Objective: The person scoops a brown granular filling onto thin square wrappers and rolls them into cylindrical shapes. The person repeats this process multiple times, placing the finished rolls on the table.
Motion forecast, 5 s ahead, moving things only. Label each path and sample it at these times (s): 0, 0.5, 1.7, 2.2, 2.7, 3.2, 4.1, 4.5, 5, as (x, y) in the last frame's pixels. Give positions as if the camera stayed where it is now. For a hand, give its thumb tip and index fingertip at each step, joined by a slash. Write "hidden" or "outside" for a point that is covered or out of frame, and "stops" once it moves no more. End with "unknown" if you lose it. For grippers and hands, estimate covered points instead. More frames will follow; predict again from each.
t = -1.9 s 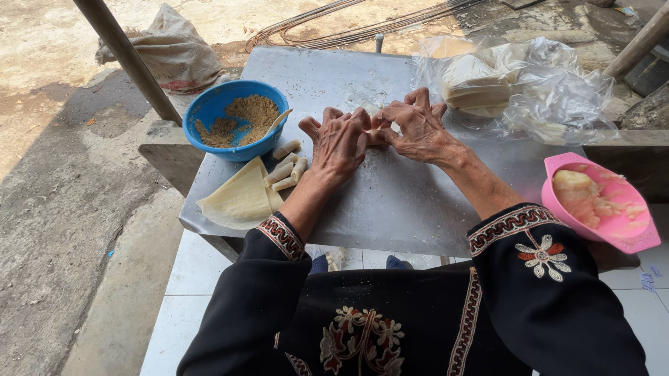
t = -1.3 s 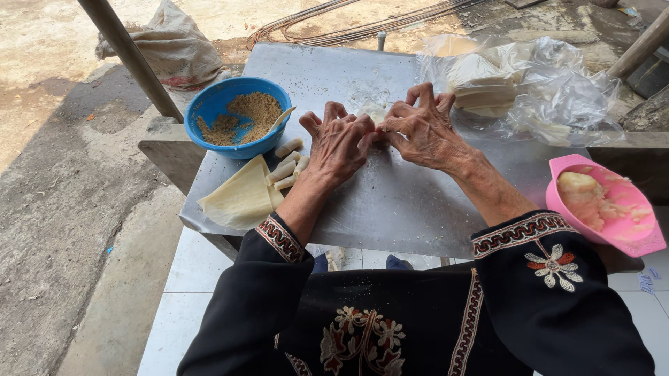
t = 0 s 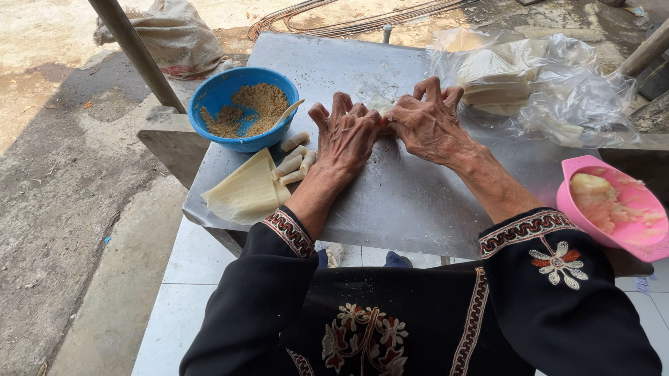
small filled spring roll: (385, 123) (381, 121) (383, 106) (377, 105) (378, 92) (324, 191) (322, 174) (297, 169) (297, 169)
white plastic spoon: (287, 114) (287, 114) (287, 114) (287, 114) (287, 114) (287, 114) (287, 114) (287, 114) (274, 103)
left hand: (373, 130)/(376, 127) (362, 132)/(373, 121) (355, 141)/(370, 80) (355, 120)/(368, 62) (309, 170)/(280, 145) (257, 214)/(211, 207) (226, 233)/(169, 231) (212, 229)/(149, 230) (190, 240)/(123, 250)
right hand: (389, 126)/(386, 122) (388, 120)/(385, 117) (391, 121)/(385, 113) (386, 107)/(378, 103) (378, 95)/(374, 90) (331, 197)/(322, 185) (327, 176)/(319, 168) (318, 130)/(313, 111) (294, 93)/(288, 83)

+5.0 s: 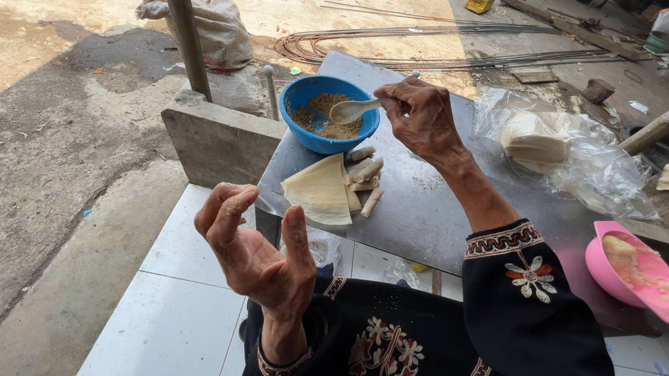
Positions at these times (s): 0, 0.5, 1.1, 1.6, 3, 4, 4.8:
white plastic spoon: (355, 109) (329, 119) (346, 117) (351, 112) (459, 144) (378, 89) (333, 119)
left hand: (300, 207)/(260, 199) (305, 208)/(261, 196) (321, 216)/(280, 199) (323, 216)/(285, 200) (400, 216)/(387, 197) (314, 220)/(272, 207) (427, 151)/(415, 134)
right hand: (381, 104)/(377, 95) (359, 105)/(347, 110) (375, 102)/(365, 105) (389, 100)/(375, 105) (493, 140)/(484, 138) (418, 88)/(407, 85) (464, 153)/(466, 156)

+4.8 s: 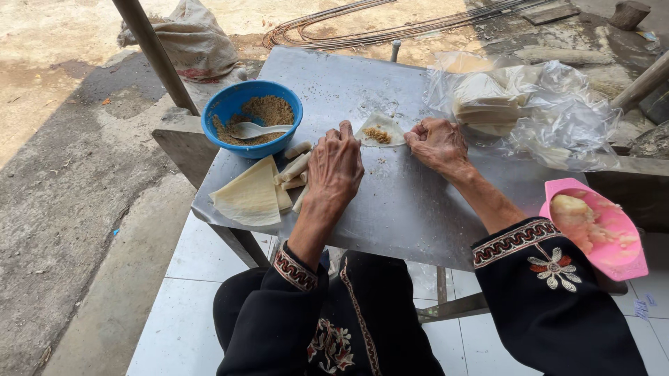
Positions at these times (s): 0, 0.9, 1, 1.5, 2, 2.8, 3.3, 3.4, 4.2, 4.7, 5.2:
thin pale pastry wrapper: (379, 133) (380, 149) (382, 149) (383, 148) (382, 145) (381, 147) (383, 147) (382, 145) (381, 149) (383, 151) (382, 158)
left hand: (359, 145)/(345, 130) (368, 146)/(367, 137) (371, 146)/(371, 136) (378, 157)/(383, 140) (379, 160)/(382, 154) (375, 156)/(377, 151) (376, 157)/(378, 153) (375, 157)/(376, 153) (380, 158)/(378, 145) (376, 150)/(377, 148) (372, 151)/(376, 149)
right hand: (407, 137)/(413, 139) (403, 144)/(401, 144) (399, 144)/(397, 143) (398, 151)/(390, 143) (390, 160)/(390, 142) (392, 163)/(387, 150) (399, 162)/(387, 147) (400, 162)/(385, 149) (391, 155)/(386, 147) (392, 157)/(388, 150) (387, 159)/(386, 152)

